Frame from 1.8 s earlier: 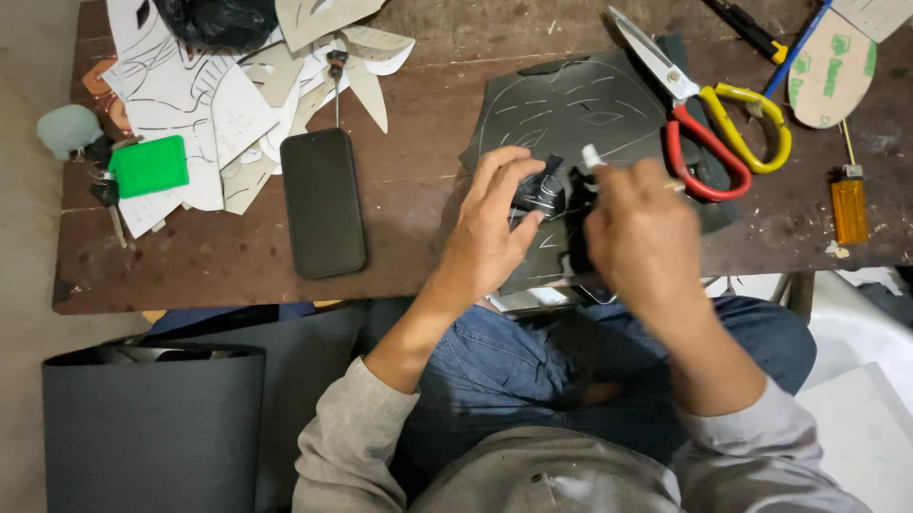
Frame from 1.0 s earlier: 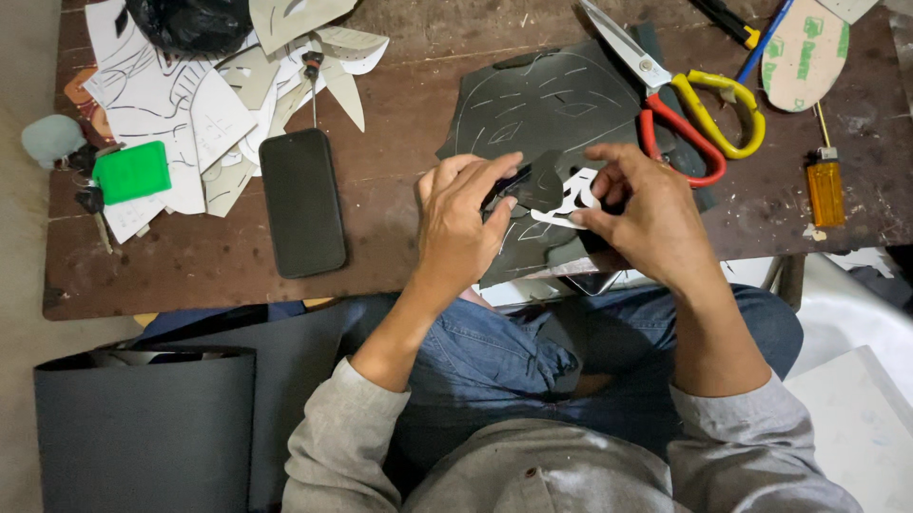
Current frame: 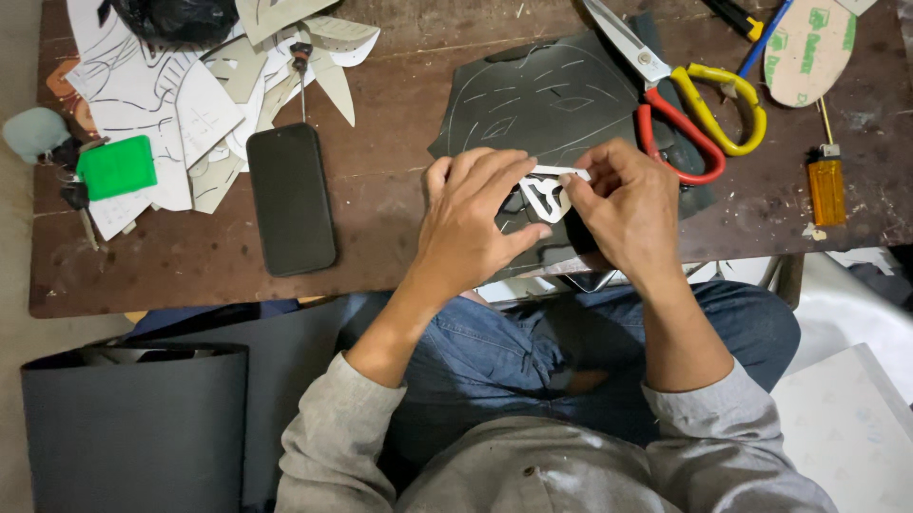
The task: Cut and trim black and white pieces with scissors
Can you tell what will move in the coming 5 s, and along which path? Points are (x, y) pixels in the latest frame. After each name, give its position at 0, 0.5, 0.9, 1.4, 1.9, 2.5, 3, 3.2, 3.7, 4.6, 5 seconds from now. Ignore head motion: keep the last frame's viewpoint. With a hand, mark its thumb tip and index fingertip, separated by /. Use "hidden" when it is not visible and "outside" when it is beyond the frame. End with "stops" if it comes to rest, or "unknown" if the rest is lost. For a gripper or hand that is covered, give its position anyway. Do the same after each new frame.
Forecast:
left hand: (544, 227)/(535, 161) (549, 227)/(536, 158) (543, 226)/(535, 156) (542, 223)/(542, 174) (540, 225)/(541, 166) (535, 226)/(528, 149) (538, 228)/(529, 146) (540, 227)/(532, 149) (550, 221)/(547, 176) (555, 221)/(569, 192) (556, 216)/(571, 194)
right hand: (568, 180)/(577, 170) (581, 186)/(578, 175) (586, 203)/(583, 178) (587, 204)/(581, 184) (585, 202)/(584, 189) (588, 202)/(583, 189) (587, 201)/(583, 188) (588, 200)/(585, 186) (588, 200)/(586, 189) (590, 200)/(588, 194) (583, 198)/(583, 194)

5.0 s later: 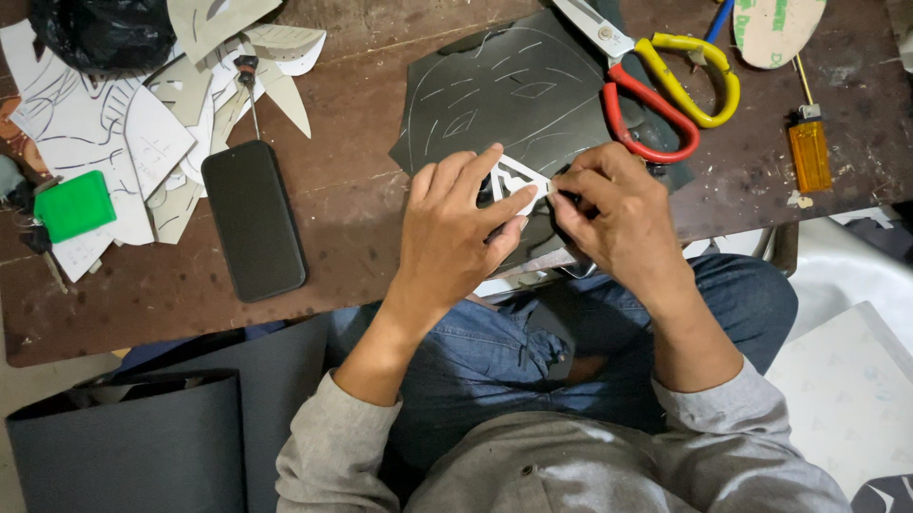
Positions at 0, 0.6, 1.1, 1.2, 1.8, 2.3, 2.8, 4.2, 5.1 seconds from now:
thin wooden stick: (803, 81) (803, 81) (804, 69) (804, 67) (809, 54) (834, 57) (714, 114) (589, 164) (569, 164)
right hand: (551, 191)/(550, 187) (550, 191)/(552, 190) (771, 88)/(775, 66) (804, 76)/(811, 60) (817, 71)/(847, 25) (833, 79)/(824, 59) (766, 96)/(762, 77) (567, 170)/(563, 175) (554, 175)/(555, 181)

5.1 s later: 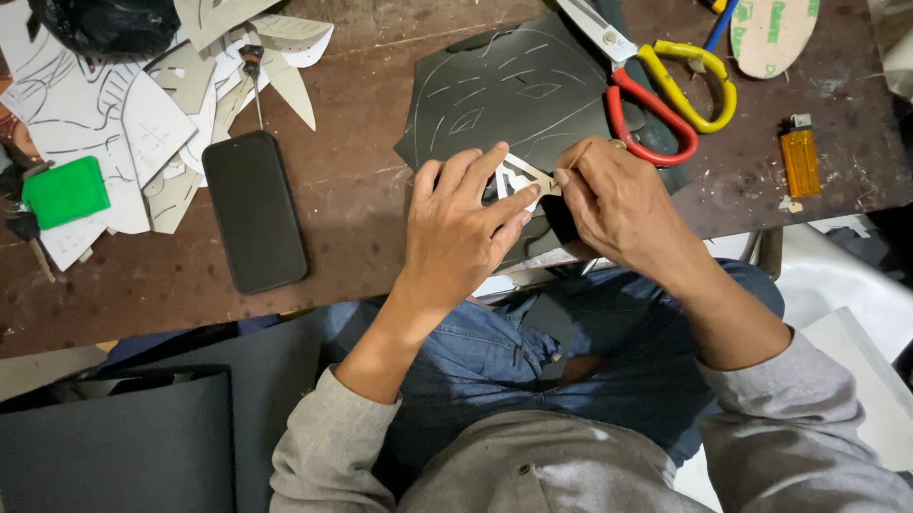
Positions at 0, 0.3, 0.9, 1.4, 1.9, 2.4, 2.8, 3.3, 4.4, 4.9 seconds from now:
white triangular cut-out stencil: (524, 181) (522, 182) (505, 168) (383, 137) (372, 142) stops
small black triangular piece: hidden hidden (520, 184) (520, 184) (513, 185) (518, 194) (513, 193) (330, 130) stops
thin wooden stick: (578, 161) (600, 143) (626, 148) (612, 157) (582, 177) (585, 176) (583, 175) (592, 165) (798, 65) hidden
left hand: (528, 211)/(538, 190) (529, 212)/(537, 189) (508, 208)/(472, 129) (397, 170)/(355, 110) (518, 217)/(500, 141) (516, 232)/(515, 152) (494, 208)/(499, 156) (318, 144)/(299, 99) (298, 156)/(293, 113) (411, 168)/(401, 135)
right hand: (561, 173)/(561, 179) (583, 148)/(577, 161) (606, 143)/(600, 136) (584, 151)/(571, 145) (546, 197)/(544, 172) (549, 194)/(549, 168) (547, 196)/(547, 163) (573, 161)/(566, 146) (746, 128)/(768, 68) (719, 101)/(725, 66)

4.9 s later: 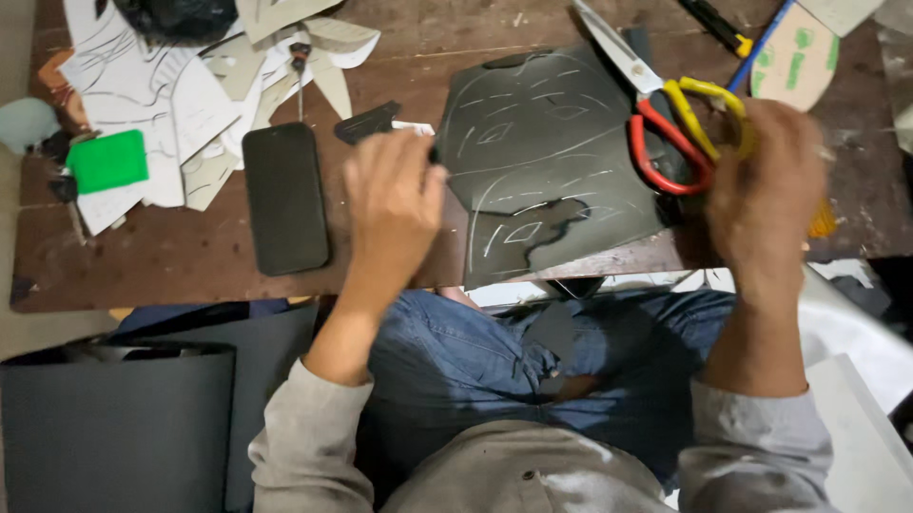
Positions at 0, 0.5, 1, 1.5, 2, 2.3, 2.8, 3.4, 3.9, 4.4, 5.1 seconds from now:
red and yellow handled scissors: (658, 93) (662, 92) (744, 118) (821, 120) (743, 144) (637, 178) (671, 212) (627, 268) (558, 324) (551, 313) (551, 307)
glossy black scrap with grey back: (549, 332) (549, 332) (549, 332) (600, 357) (592, 214) (599, 214) (534, 204) (509, 181) (494, 212) (494, 213) (504, 212)
left hand: (439, 172)/(432, 140) (531, 239)/(522, 190) (554, 376)/(542, 303) (576, 356)/(585, 327) (516, 180)/(561, 143) (524, 187)/(568, 146) (542, 226)/(537, 244) (526, 214)/(524, 224) (529, 228)/(527, 261) (521, 232)/(526, 248) (520, 240)/(529, 245)
right hand: (735, 137)/(743, 106) (688, 146)/(702, 87) (714, 139)/(781, 81) (771, 139)/(852, 84) (692, 170)/(739, 130) (583, 212)/(628, 153) (612, 237)/(644, 193) (596, 295)/(586, 247) (552, 370)/(533, 301) (543, 348)/(524, 302) (546, 327)/(526, 309)

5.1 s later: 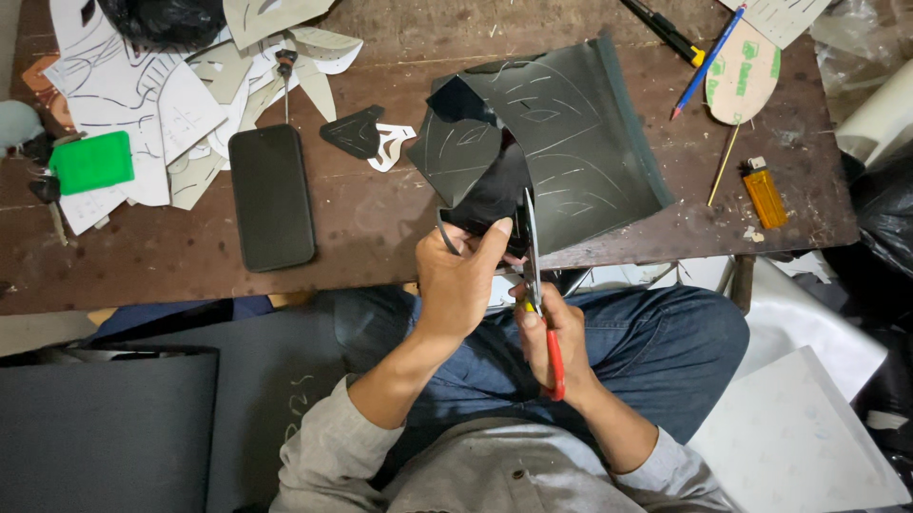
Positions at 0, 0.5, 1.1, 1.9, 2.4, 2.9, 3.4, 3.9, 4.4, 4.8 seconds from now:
red and yellow handled scissors: (535, 292) (531, 292) (545, 290) (542, 295) (546, 293) (546, 293) (560, 298) (540, 308) stops
glossy black scrap with grey back: (489, 185) (486, 187) (515, 221) (503, 211) (506, 219) (507, 217) (498, 207) (501, 202) (515, 202) (520, 207)
left hand: (505, 228)/(513, 233) (497, 211)/(495, 222) (522, 235)/(515, 249) (512, 225)/(500, 224) (519, 231)/(508, 226) (521, 232)/(509, 226) (498, 224)/(479, 184) (493, 215)/(469, 183) (505, 219)/(490, 182) (507, 222)/(494, 186)
right hand: (531, 313)/(511, 297) (527, 317)/(514, 294) (537, 310)/(512, 295) (540, 334)/(513, 289) (546, 332)/(515, 287) (549, 324)/(514, 293) (560, 327)/(528, 290) (547, 337)/(513, 311) (545, 353)/(507, 302) (541, 350)/(508, 298)

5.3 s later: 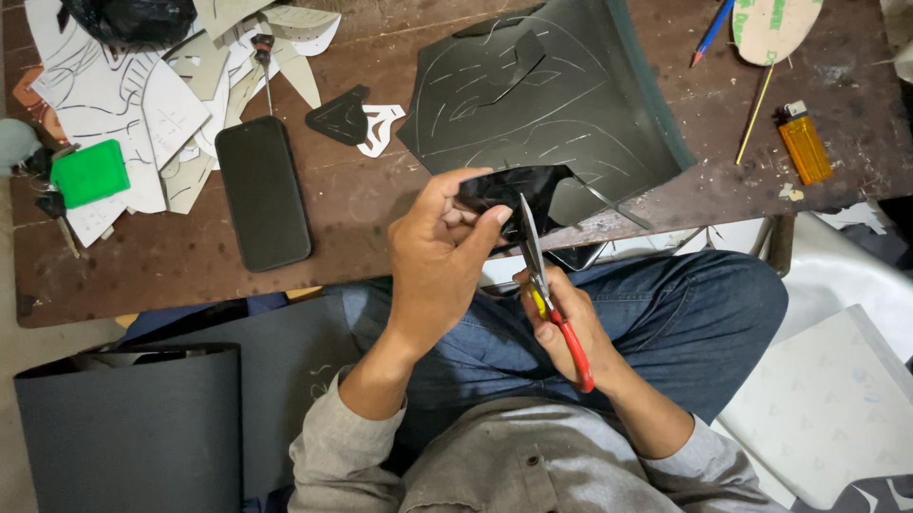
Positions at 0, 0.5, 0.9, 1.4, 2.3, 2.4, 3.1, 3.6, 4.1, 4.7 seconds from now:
red and yellow handled scissors: (541, 292) (542, 289) (549, 286) (556, 286) (559, 279) (559, 279) (559, 277) (560, 274) stops
glossy black scrap with grey back: (514, 194) (512, 193) (527, 209) (524, 205) (528, 205) (527, 205) (530, 206) (525, 204) (526, 209) (518, 208)
left hand: (501, 208)/(485, 171) (504, 210)/(488, 180) (520, 223)/(511, 203) (520, 225)/(509, 206) (534, 227)/(516, 228) (533, 227)/(516, 228) (537, 227)/(520, 228) (530, 224)/(513, 224) (528, 229)/(511, 224) (524, 228)/(507, 220)
right hand: (538, 332)/(515, 282) (541, 318)/(518, 288) (548, 326)/(510, 278) (563, 318)/(517, 283) (564, 303)/(523, 279) (560, 301)/(522, 279) (558, 297)/(523, 279) (559, 296)/(527, 276) (562, 292)/(536, 270) (562, 291)/(538, 276)

